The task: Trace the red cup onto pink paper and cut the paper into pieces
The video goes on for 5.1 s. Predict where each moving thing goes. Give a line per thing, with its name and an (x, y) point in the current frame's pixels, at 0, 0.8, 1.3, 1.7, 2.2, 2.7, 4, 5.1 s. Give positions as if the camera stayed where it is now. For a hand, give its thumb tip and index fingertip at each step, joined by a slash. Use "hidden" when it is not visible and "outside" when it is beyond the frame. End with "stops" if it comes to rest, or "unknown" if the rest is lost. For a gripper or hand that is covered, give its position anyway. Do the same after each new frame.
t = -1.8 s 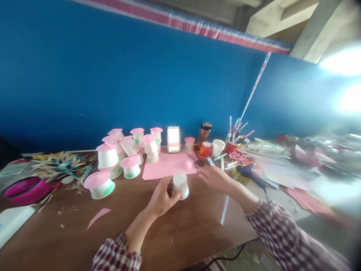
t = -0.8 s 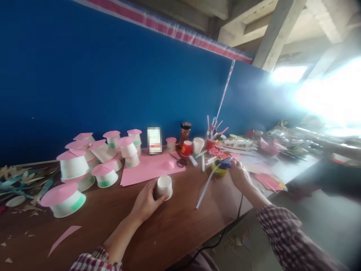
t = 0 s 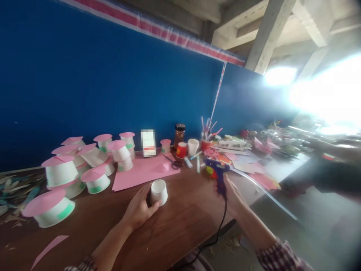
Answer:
blue hot glue gun: (218, 171) (180, 192) (178, 195) (180, 195) (180, 194) (181, 194) (182, 190) (211, 164)
right hand: (223, 174)/(217, 180) (191, 196)/(185, 201) (188, 199)/(185, 209) (191, 199)/(191, 214) (191, 199)/(189, 210) (191, 199)/(186, 204) (192, 195)/(189, 205) (218, 174)/(216, 168)

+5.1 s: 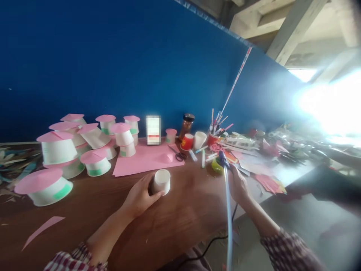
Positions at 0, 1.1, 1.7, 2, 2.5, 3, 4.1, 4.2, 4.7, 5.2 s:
pink paper circle: (168, 157) (168, 157) (171, 159) (172, 170) (162, 168) (158, 156) (159, 167) stops
left hand: (162, 191)/(159, 174) (160, 191)/(158, 173) (161, 191)/(157, 175) (163, 194)/(159, 173) (150, 169)/(152, 169) (150, 155)/(150, 157) (156, 165)/(152, 167) stops
right hand: (228, 171)/(225, 164) (167, 158)/(169, 155) (169, 155)/(169, 155) (172, 164)/(168, 162) (167, 169)/(162, 169) (169, 149)/(167, 155) (166, 162)/(167, 163) stops

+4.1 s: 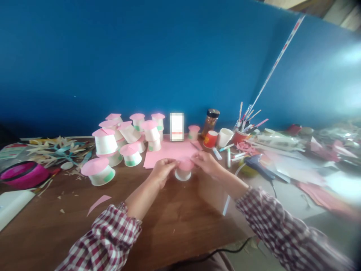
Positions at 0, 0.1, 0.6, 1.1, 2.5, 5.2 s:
white paper cup: (183, 172) (183, 172) (183, 172) (183, 172) (184, 172) (124, 145)
pink paper circle: (185, 163) (185, 163) (186, 163) (186, 164) (185, 163) (122, 131)
left hand: (183, 161)/(178, 162) (182, 160)/(178, 162) (182, 161)/(179, 162) (182, 161)/(179, 163) (181, 161)/(180, 164) (173, 253)/(177, 242)
right hand: (191, 158)/(192, 160) (191, 158)/(192, 160) (191, 158)/(192, 161) (189, 158)/(192, 160) (188, 161)/(191, 162) (123, 152)/(130, 144)

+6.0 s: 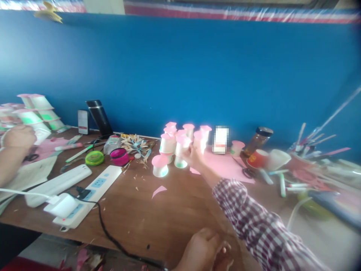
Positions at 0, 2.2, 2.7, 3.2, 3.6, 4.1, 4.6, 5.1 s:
left hand: (226, 262)/(229, 251) (252, 169)/(246, 163) (235, 172)/(234, 164) (225, 160)/(240, 161) (213, 152)/(229, 152) (221, 155)/(237, 152) (258, 188)/(250, 169) (229, 159)/(224, 161)
right hand: (181, 154)/(185, 148) (260, 177)/(245, 167) (229, 170)/(222, 161) (253, 152)/(238, 150) (246, 162)/(236, 165) (251, 162)/(246, 169) (282, 167)/(256, 157) (288, 171)/(260, 161)

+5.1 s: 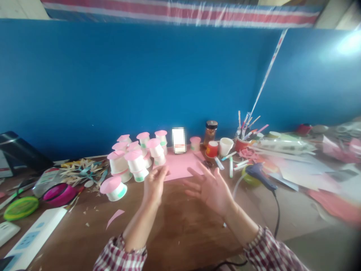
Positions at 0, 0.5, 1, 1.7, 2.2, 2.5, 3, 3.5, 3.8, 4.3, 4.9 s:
left hand: (171, 168)/(171, 169) (182, 175)/(185, 183) (196, 190)/(195, 189) (193, 185)/(189, 199) (169, 177)/(173, 179) (172, 178)/(179, 181) (207, 209)/(208, 188) (171, 168)/(172, 169) (179, 170)/(178, 172) (214, 205)/(215, 201) (174, 165)/(173, 167)
right hand: (215, 166)/(197, 161) (211, 170)/(192, 167) (221, 165)/(204, 158) (213, 175)/(198, 164) (231, 178)/(211, 166) (225, 171)/(207, 165) (217, 166)/(198, 165) (233, 168)/(217, 166) (227, 167)/(215, 167) (211, 154)/(197, 154) (211, 173)/(209, 166)

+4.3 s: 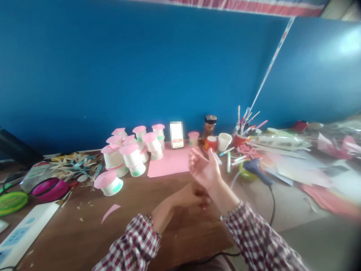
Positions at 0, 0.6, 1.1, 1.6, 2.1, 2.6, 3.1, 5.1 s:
left hand: (212, 200)/(212, 195) (171, 160)/(170, 162) (176, 168)/(174, 169) (178, 168)/(185, 174) (174, 165)/(190, 172) (177, 175)/(180, 172) (180, 180)/(183, 175) (175, 172)/(176, 173)
right hand: (210, 148)/(195, 148) (210, 168)/(207, 161) (187, 171)/(189, 177) (178, 175)/(176, 172) (183, 173)/(186, 170) (241, 142)/(246, 144) (264, 131)/(266, 126) (212, 143)/(212, 143)

